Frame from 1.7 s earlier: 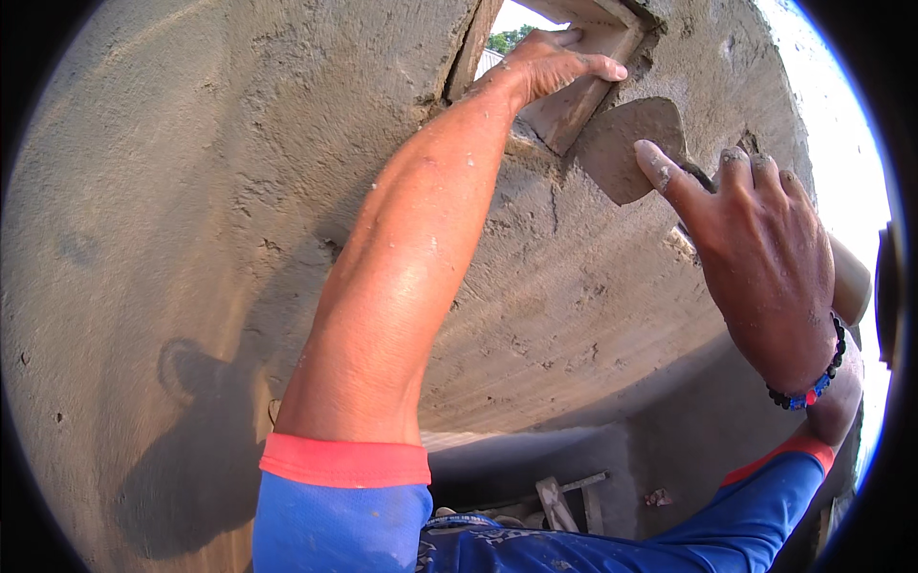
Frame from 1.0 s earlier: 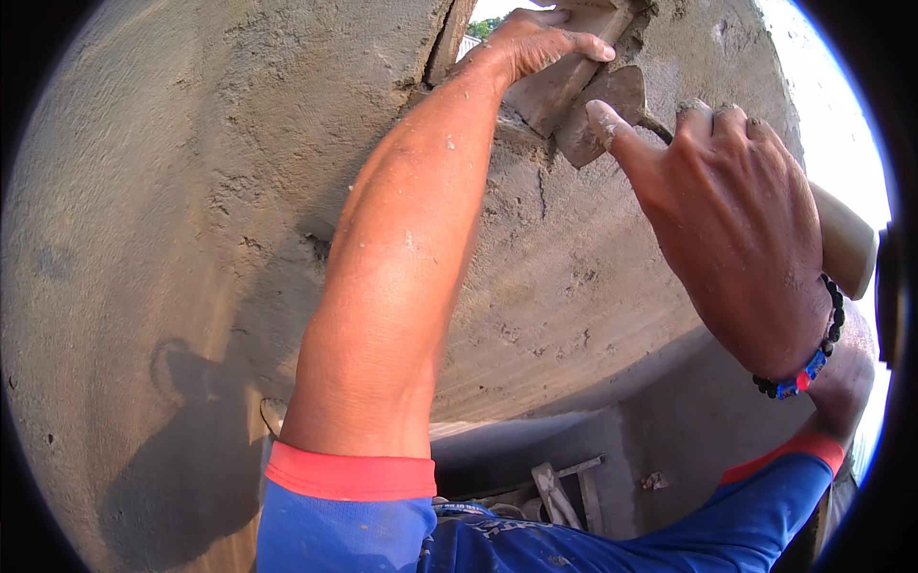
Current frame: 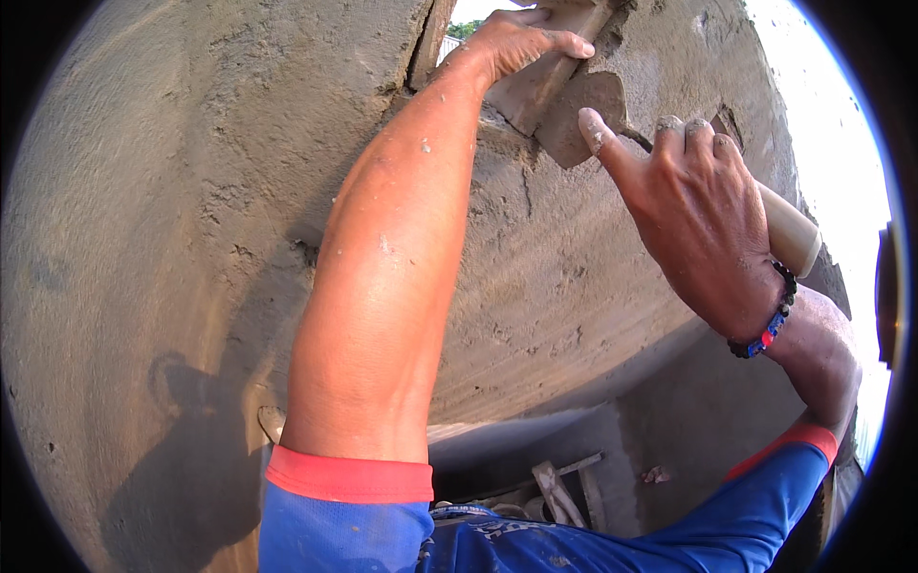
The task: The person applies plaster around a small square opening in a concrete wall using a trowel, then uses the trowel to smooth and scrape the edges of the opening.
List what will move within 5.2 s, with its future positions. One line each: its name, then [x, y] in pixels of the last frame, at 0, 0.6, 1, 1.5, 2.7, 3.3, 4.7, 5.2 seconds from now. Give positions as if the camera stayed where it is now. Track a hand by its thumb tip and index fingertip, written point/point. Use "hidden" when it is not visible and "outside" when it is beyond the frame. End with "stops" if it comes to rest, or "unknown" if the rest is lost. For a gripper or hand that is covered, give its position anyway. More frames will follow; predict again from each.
steel trowel with wooden handle: [621, 129] [612, 118] [598, 102] [593, 99] [630, 114] [738, 193] [762, 137] [743, 83]
right hand: [663, 165]/[608, 114] [648, 156]/[627, 131] [627, 150]/[610, 134] [638, 145]/[620, 125] [674, 178]/[652, 142] [769, 250]/[714, 174] [754, 207]/[771, 131] [743, 145]/[745, 63]

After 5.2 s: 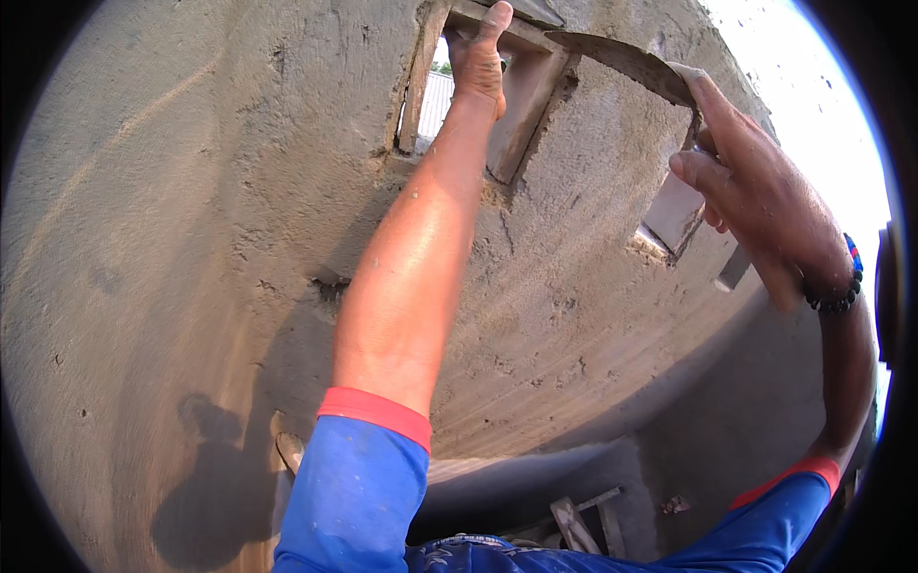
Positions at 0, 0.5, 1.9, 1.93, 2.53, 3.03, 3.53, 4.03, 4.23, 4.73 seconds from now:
steel trowel with wooden handle: [681, 93] [650, 58] [612, 58] [607, 57] [593, 46] [565, 37] [590, 48] [558, 48] [550, 50] [535, 52]
left hand: [498, 6]/[477, 9] [502, 10]/[486, 9] [500, 2]/[484, 2] [502, 3]/[487, 3] [497, 8]/outside [493, 8]/outside [492, 10]/[487, 5] outside outside/[481, 1] [478, 6]/[482, 12]
right hand: [687, 154]/[684, 72] [653, 102]/[644, 37] [623, 111]/[613, 46] [626, 115]/[613, 47] [590, 86]/[588, 33] [577, 103]/[580, 46] [590, 93]/[592, 39] [567, 107]/[575, 52] [568, 111]/[569, 52] [553, 127]/[555, 81]

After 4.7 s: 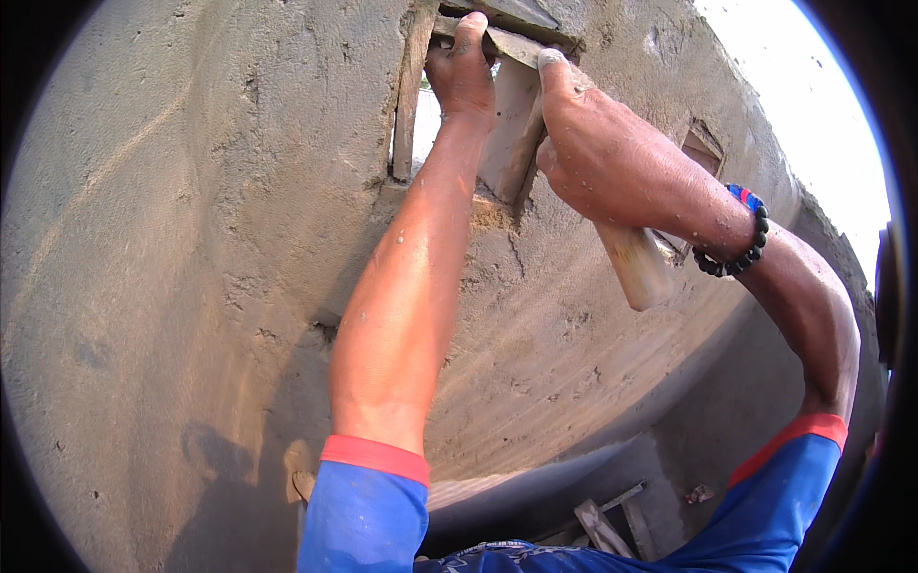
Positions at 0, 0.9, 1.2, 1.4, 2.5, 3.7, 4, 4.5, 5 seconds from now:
steel trowel with wooden handle: [536, 60] [627, 67] [573, 47] [544, 50] [664, 81] [660, 68] [591, 49] [559, 41] [533, 38]
short wooden formwork board: [489, 39] [477, 43] [473, 41] [478, 41] [470, 44] [472, 44] [474, 50] [476, 47] [477, 41]
left hand: [467, 14]/[471, 20] [471, 20]/[464, 28] [464, 18]/[463, 27] [468, 16]/[472, 20] [466, 19]/[462, 22] [448, 72]/[446, 76] [427, 59]/[450, 47] [422, 34]/[441, 21] [421, 25]/[437, 11]
right hand: [563, 141]/[559, 90] [640, 115]/[617, 66] [600, 102]/[590, 66] [571, 114]/[559, 73] [688, 143]/[660, 60] [674, 127]/[641, 47] [609, 105]/[585, 52] [578, 86]/[576, 62] [558, 96]/[552, 71]

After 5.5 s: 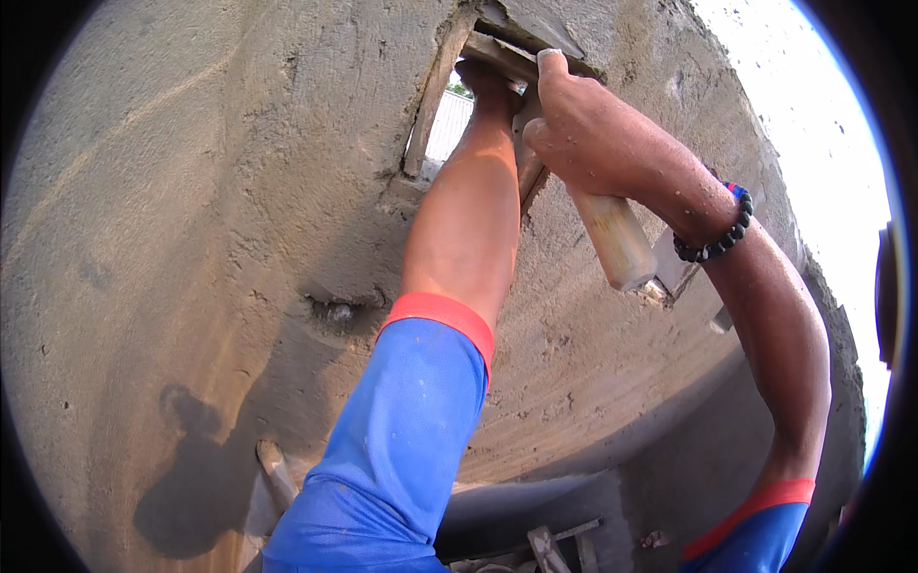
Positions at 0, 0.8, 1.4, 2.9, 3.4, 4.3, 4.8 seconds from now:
steel trowel with wooden handle: [536, 72] [531, 75] [601, 76] [743, 225] [714, 268] [735, 302] [708, 308]
left hand: [464, 30]/[480, 19] [483, 32]/[495, 26] [472, 57]/[483, 57] [500, 89]/[519, 51] [500, 60]/[514, 52] [499, 63]/[512, 59] [523, 76]/[531, 74]
right hand: [544, 132]/[558, 98] [532, 137]/[547, 109] [628, 153]/[601, 116] [733, 291]/[745, 202] [703, 333]/[708, 247] [722, 357]/[726, 273] [696, 354]/[702, 280]

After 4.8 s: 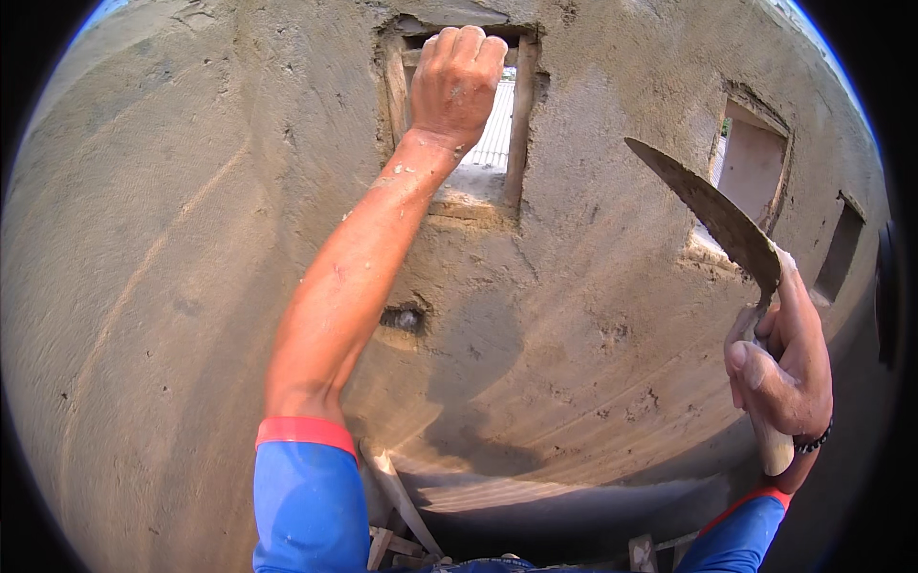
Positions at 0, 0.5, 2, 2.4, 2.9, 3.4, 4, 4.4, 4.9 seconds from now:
steel trowel with wooden handle: [763, 272] [782, 290] [750, 341] [737, 337] [721, 379] [579, 487] outside outside outside
left hand: [489, 62]/[494, 56] [488, 56]/[504, 42] [462, 63]/[468, 53] [463, 63]/[468, 51] [505, 301]/[513, 269] [479, 428]/[487, 417] [459, 545]/[459, 539] [415, 542]/[417, 539] [417, 550]/[413, 546]
right hand: [740, 342]/[759, 234] [757, 363]/[770, 247] [724, 412]/[736, 313] [704, 421]/[722, 303] [666, 448]/[714, 336] [576, 530]/[591, 475] outside outside outside

